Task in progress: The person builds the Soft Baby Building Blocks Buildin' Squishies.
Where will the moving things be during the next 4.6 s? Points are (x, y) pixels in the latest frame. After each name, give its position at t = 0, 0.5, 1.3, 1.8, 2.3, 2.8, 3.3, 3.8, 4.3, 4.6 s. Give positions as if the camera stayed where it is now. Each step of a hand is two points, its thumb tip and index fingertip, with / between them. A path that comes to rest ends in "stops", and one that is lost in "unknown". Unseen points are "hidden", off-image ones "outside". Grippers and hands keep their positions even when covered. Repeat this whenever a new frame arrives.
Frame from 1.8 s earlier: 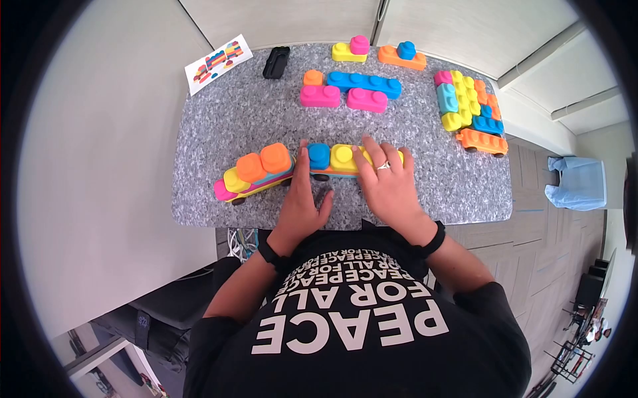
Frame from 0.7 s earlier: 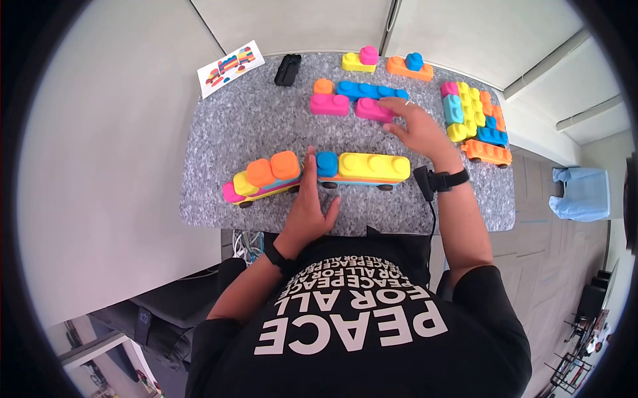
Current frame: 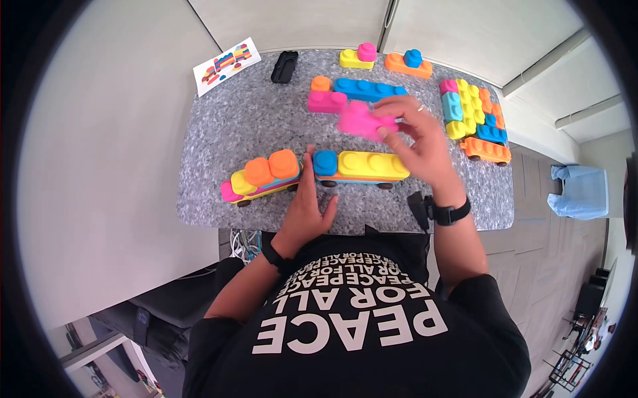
pink two-stud block: (366, 121) (333, 155) (328, 164) stops
pink two-stud block: (326, 101) (326, 101) (326, 101) (325, 104) (352, 115) (387, 155) (385, 158) (383, 161) (386, 162) (379, 165)
right hand: (381, 135)/(376, 114) (342, 170)/(337, 155) (356, 153)/(348, 117) (345, 116)/(327, 98) (370, 119)/(360, 107) (412, 165)/(395, 151) (377, 181)/(387, 156) (376, 184)/(384, 170) (379, 181)/(382, 149) (400, 169)/(395, 127)

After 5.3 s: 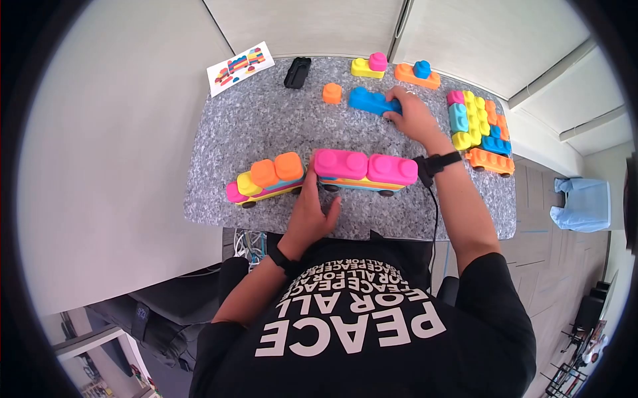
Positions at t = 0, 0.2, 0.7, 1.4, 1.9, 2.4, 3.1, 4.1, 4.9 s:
pink two-stud block: (341, 163) (341, 163) (341, 163) (341, 163) (341, 163) (341, 163) (341, 163) hidden (321, 167)
pink two-stud block: (393, 169) (393, 169) (393, 169) (393, 169) (393, 169) (393, 169) (393, 169) hidden (371, 177)
long blue four-stud block: (380, 102) (387, 100) (362, 150) (365, 162) (364, 162) (369, 163) (369, 163) (369, 163) (347, 156)
small orange one-stud block: (332, 94) (332, 94) (332, 94) (332, 94) (332, 94) (332, 94) (361, 92) (330, 153) (298, 139)
block train car with light blue wheeled base: (362, 184) (362, 184) (362, 184) (362, 184) (362, 184) (362, 184) (362, 184) (362, 184) (344, 178)
block train engine with yellow wheeled base: (265, 182) (265, 182) (265, 182) (265, 182) (265, 182) (265, 182) (265, 182) (265, 182) (252, 176)
left hand: (337, 201)/(314, 160) (337, 200)/(314, 160) (338, 201)/(312, 163) (339, 202)/(313, 163) (338, 201)/(310, 163) (337, 201)/(311, 161) (337, 201)/(312, 161) (339, 203)/(315, 164) (326, 179)/(294, 150)
right hand: (386, 114)/(390, 98) (398, 114)/(401, 97) (382, 167)/(377, 155) (372, 193)/(370, 167) (372, 193)/(370, 167) (371, 126)/(356, 101) (364, 104)/(361, 92) (335, 182)/(337, 155) (426, 183)/(435, 165)

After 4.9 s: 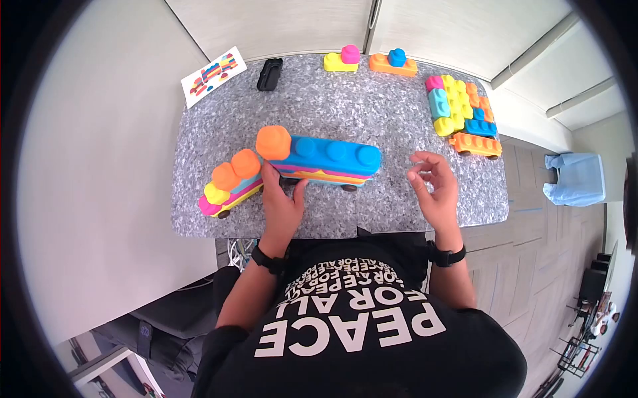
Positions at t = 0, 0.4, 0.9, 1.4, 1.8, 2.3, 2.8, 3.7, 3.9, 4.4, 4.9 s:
pink two-stud block: (297, 169) (281, 145) (273, 150) stops
pink two-stud block: (347, 175) (331, 145) (332, 147) (339, 146) (333, 142) (330, 140) (335, 147) (333, 147) (332, 147) (319, 143) (316, 152)
long blue four-stud block: (323, 155) (305, 127) (306, 129) (338, 127) (327, 122) (321, 121) (333, 129) (330, 130) (329, 129) (316, 124) (310, 134)
small orange one-stud block: (273, 142) (258, 118) (255, 123) (252, 122) (245, 117) (238, 119) (248, 122) (245, 123) (243, 123) (232, 125) (228, 125)
block train car with light blue wheeled base: (322, 178) (308, 154) (309, 157) (337, 156) (326, 154) (323, 154) (330, 158) (330, 157) (329, 157) (318, 153) (313, 162)
block train engine with yellow wheeled base: (231, 185) (221, 170) (217, 174) (217, 174) (214, 174) (209, 174) (214, 174) (214, 175) (214, 175) (207, 178) (203, 178)
orange wheeled wagon base: (476, 144) (476, 144) (476, 144) (460, 151) (402, 155) (392, 155) (387, 155) (393, 154) (393, 154) (385, 160) (382, 161)
left hand: (306, 180)/(271, 154) (293, 157)/(261, 134) (281, 176)/(242, 142) (335, 147)/(347, 92) (321, 148)/(328, 111) (315, 149)/(322, 108) (316, 149)/(323, 119) (316, 147)/(319, 121) (314, 146)/(317, 121) (306, 141)/(306, 117) (299, 149)/(303, 123)
right hand: (409, 174)/(416, 155) (407, 177)/(414, 159) (442, 165)/(449, 150) (466, 160)/(464, 143) (401, 164)/(396, 149) (387, 165)/(381, 149) (385, 164)/(378, 148) (445, 135)/(444, 119) (445, 135)/(444, 119) (443, 139)/(444, 120) (461, 131)/(463, 115)

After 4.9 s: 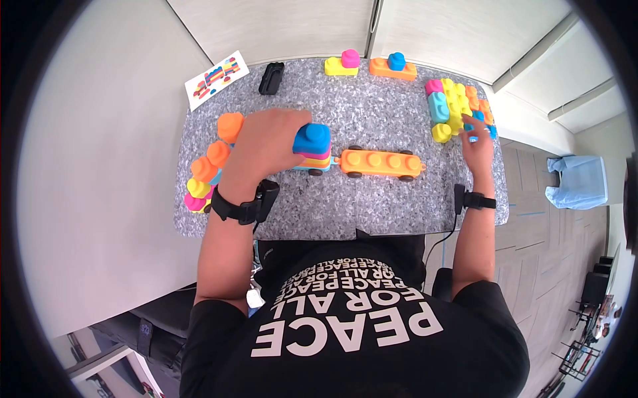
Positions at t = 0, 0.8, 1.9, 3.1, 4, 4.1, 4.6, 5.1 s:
long blue four-stud block: (310, 137) (310, 139) (281, 137) stops
block train car with light blue wheeled base: (313, 164) (314, 165) (287, 163) stops
orange wheeled wagon base: (380, 163) (382, 163) (388, 173) (404, 170) (393, 174) stops
blue three-stud block: (488, 131) (435, 137) (391, 158) stops
small yellow one-stud block: (441, 132) (441, 132) (441, 132) (439, 134) (415, 161) (414, 161) (414, 162) (414, 170)
left hand: (298, 152)/(303, 127) (301, 152)/(305, 128) (373, 172)/(382, 137) (364, 170)/(382, 145) stops
right hand: (461, 134)/(462, 118) (430, 152)/(437, 124) (396, 169)/(395, 147) (443, 138)/(443, 125) (417, 170)/(416, 155) (416, 171)/(416, 156) (404, 172)/(399, 148) (428, 147)/(433, 122)

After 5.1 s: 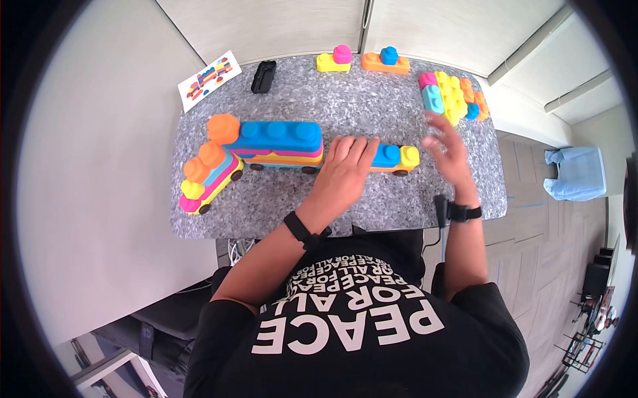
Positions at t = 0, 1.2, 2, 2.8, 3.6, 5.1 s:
orange wheeled wagon base: (387, 168) (388, 168) (384, 169) (386, 171) (386, 170) (366, 170)
orange two-stud block: (482, 105) (411, 139) (399, 152) stops
orange two-stud block: (467, 91) (467, 91) (467, 91) (466, 89) (477, 78) (358, 151)
left hand: (359, 165)/(375, 139) (359, 165)/(374, 136) (360, 165)/(374, 135) (359, 166)/(373, 136) (358, 166)/(372, 135) (357, 167)/(344, 132)
right hand: (423, 141)/(427, 116) (422, 152)/(413, 125) (406, 173)/(399, 144) (467, 92)/(470, 88) (476, 81)/(481, 78) (370, 166)/(368, 150)

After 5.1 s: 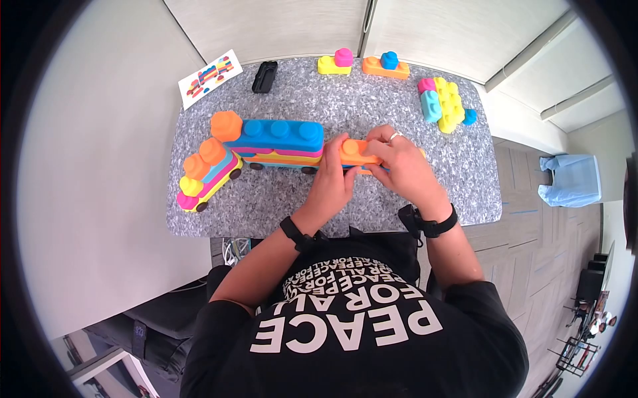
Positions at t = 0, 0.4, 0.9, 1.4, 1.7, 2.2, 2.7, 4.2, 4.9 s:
orange wheeled wagon base: (365, 172) (366, 172) (368, 172) (369, 172) (369, 172) hidden hidden (383, 173) (381, 173)
blue three-stud block: hidden hidden hidden (367, 168) (368, 168) hidden hidden (381, 168) (382, 169)
orange two-stud block: (400, 155) (400, 155) (420, 158) (395, 156) (394, 157) (391, 156) (393, 154) (404, 158) (404, 158)
yellow two-stud block: (456, 99) (456, 99) (456, 99) (456, 99) (456, 99) (456, 99) (456, 99) (463, 100) (367, 143)
left hand: (355, 169)/(344, 134) (354, 168)/(345, 132) (353, 169)/(347, 133) (352, 168)/(345, 133) (352, 167)/(347, 131) (367, 163)/(352, 132) (364, 164)/(353, 135) (367, 165)/(353, 134) (368, 167)/(345, 131)
right hand: (369, 168)/(368, 152) (365, 168)/(362, 140) (360, 170)/(362, 134) (384, 171)/(382, 143) (384, 170)/(384, 145) (382, 169)/(385, 146) (382, 171)/(383, 139) (468, 104)/(469, 97) (389, 151)/(374, 140)

